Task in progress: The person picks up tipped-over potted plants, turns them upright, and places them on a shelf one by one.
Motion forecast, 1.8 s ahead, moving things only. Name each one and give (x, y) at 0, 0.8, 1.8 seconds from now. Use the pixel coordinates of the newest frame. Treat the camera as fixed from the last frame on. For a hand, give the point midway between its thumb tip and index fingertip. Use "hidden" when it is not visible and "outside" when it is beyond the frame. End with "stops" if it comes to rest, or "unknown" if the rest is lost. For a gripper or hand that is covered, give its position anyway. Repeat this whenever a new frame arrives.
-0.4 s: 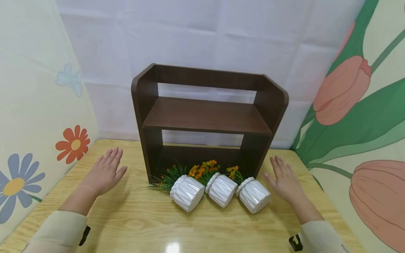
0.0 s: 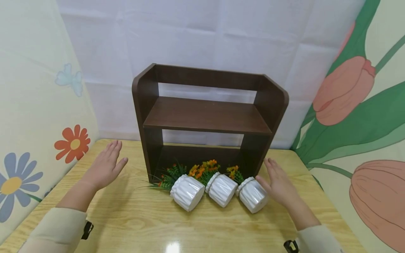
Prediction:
left hand: (118, 149) (117, 131) (124, 93)
right hand: (254, 167) (247, 173) (241, 180)

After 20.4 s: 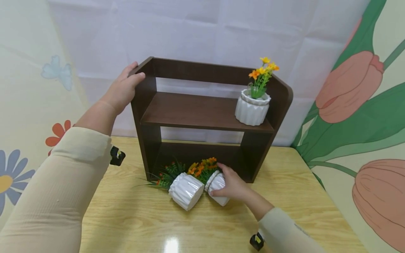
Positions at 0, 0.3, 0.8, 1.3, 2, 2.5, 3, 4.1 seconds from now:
right hand: (207, 178) (206, 180) (206, 182) (207, 181) (212, 182) (213, 182) (212, 182) (218, 184)

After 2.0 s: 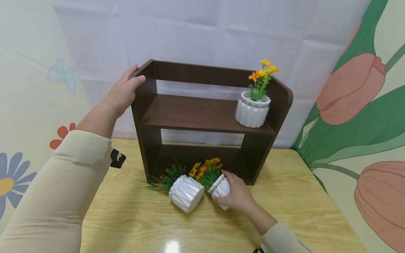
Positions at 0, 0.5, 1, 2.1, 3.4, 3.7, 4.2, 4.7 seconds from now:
right hand: (212, 184) (213, 185) (212, 185) (218, 187) stops

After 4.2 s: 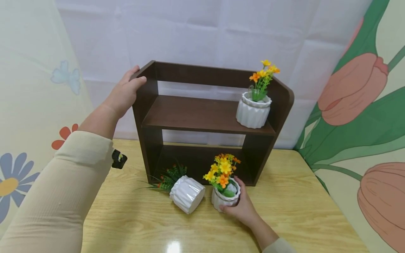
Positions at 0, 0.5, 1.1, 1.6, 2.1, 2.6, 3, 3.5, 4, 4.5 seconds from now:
white ribbed pot with yellow and orange flowers: (225, 195) (225, 194) (227, 184) (227, 173) (228, 154) (223, 134) (218, 119) (215, 110) (214, 107) (213, 106)
right hand: (221, 191) (220, 189) (222, 178) (222, 168) (223, 148) (218, 126) (214, 112) (210, 101) (209, 97) (207, 97)

